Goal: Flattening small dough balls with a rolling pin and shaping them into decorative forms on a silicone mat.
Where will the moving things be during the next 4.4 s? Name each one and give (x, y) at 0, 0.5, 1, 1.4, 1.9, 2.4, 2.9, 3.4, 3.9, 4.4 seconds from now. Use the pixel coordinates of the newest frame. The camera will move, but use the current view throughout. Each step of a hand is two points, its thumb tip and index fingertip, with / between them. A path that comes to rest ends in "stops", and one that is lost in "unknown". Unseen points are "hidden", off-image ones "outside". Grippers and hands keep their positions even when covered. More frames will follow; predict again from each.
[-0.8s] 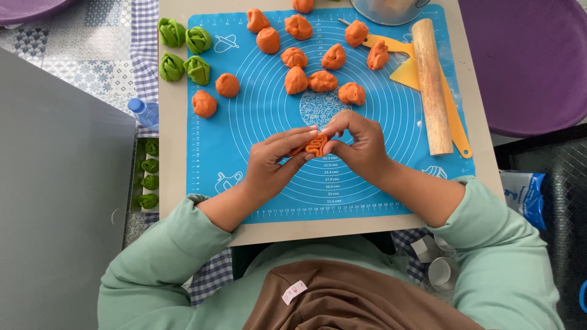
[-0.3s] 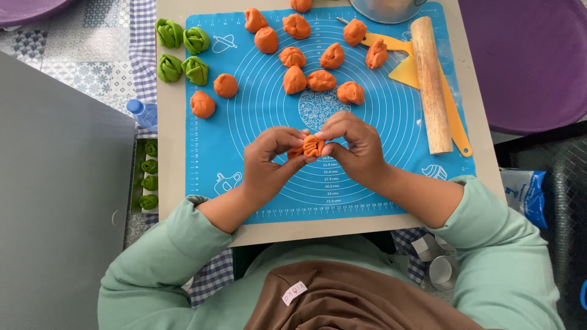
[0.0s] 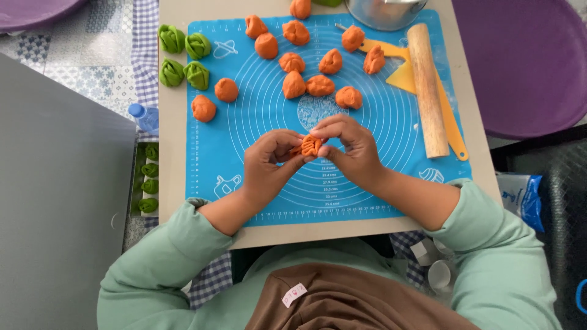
pleated orange dough piece: (310, 146) (315, 134) (317, 137) (318, 136) (315, 148) (312, 152) (315, 142) (318, 157) (314, 148) (313, 148)
left hand: (309, 156)/(300, 142) (305, 154)/(307, 126) (308, 155)/(307, 143) (306, 148)/(307, 144) (307, 158)/(310, 157) (305, 157)/(308, 157) (310, 157)/(301, 139) (309, 158)/(305, 156) (306, 151)/(302, 148) (309, 158)/(297, 142)
right hand: (317, 153)/(312, 132) (327, 128)/(317, 112) (328, 135)/(317, 113) (325, 139)/(317, 117) (322, 149)/(312, 130) (318, 150)/(307, 133) (324, 152)/(318, 122) (319, 162)/(312, 137) (315, 154)/(307, 129) (317, 153)/(307, 131)

